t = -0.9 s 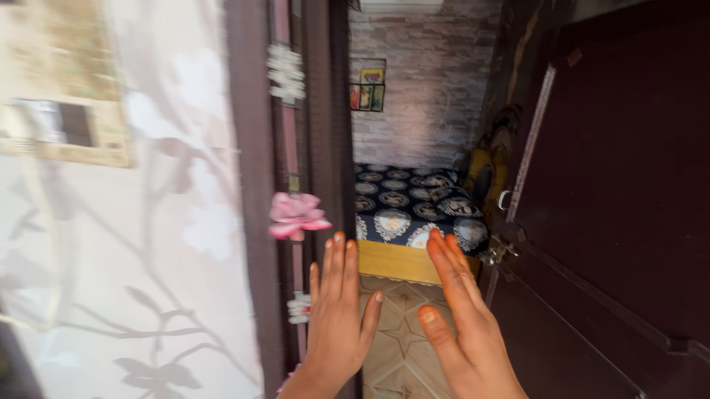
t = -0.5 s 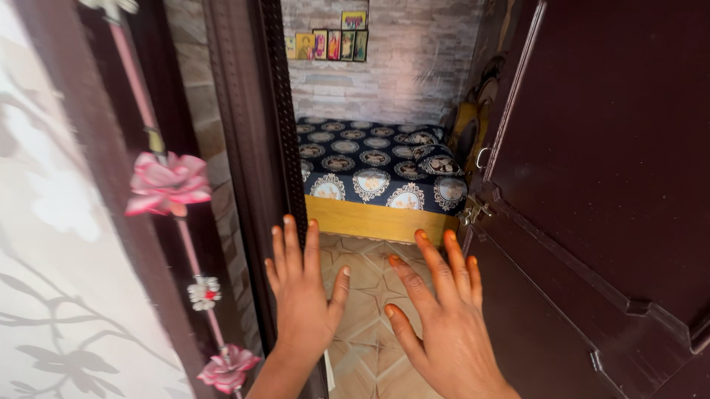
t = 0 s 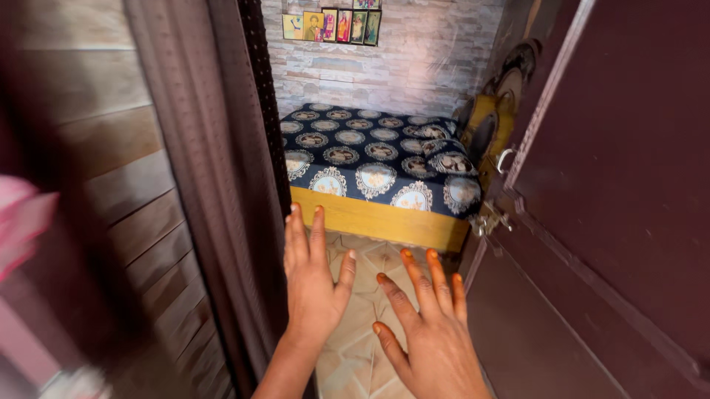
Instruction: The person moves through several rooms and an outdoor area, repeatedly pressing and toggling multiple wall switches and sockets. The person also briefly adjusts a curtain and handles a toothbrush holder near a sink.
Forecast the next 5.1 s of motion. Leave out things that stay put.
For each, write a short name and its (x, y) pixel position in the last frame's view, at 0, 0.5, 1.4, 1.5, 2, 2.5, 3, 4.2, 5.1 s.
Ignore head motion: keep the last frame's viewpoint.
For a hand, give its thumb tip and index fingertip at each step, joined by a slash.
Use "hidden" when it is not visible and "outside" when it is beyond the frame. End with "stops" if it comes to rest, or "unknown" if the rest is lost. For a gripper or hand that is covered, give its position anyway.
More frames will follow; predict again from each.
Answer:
dark brown dotted curtain: hidden hidden (168, 56) (168, 56) (25, 99) outside outside outside (119, 73)
beige leaf-patterned curtain: hidden hidden (170, 99) (170, 99) (170, 99) (170, 99) (170, 99) (170, 99) (109, 77)
left hand: (350, 254)/(315, 210) (333, 163)/(309, 134) (214, 128)/(186, 111) (203, 124)/(171, 111) (69, 146)/(71, 150) (76, 240)/(63, 268) (110, 220)/(97, 240) (142, 61)/(138, 20) unknown
right hand: (377, 327)/(382, 279) (341, 179)/(344, 144) (290, 135)/(281, 111) (278, 137)/(267, 114) (185, 140)/(167, 117) (60, 99)/(29, 69) (37, 143)/outside outside (120, 57)/(110, 22)

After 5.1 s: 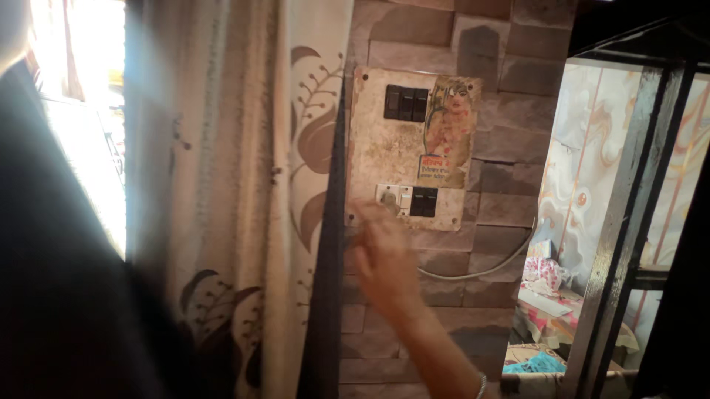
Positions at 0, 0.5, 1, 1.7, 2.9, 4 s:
dark brown dotted curtain: (281, 218) (206, 238) (170, 163) (182, 221) (190, 200) (203, 170)
beige leaf-patterned curtain: (302, 227) (308, 205) (294, 201) (298, 238) (301, 235) (315, 236)
right hand: (359, 243)/(356, 203) (421, 245)/(437, 202) (432, 236)/(434, 197) (442, 231)/(432, 197) (439, 231)/(423, 197) (439, 145)/(435, 105)

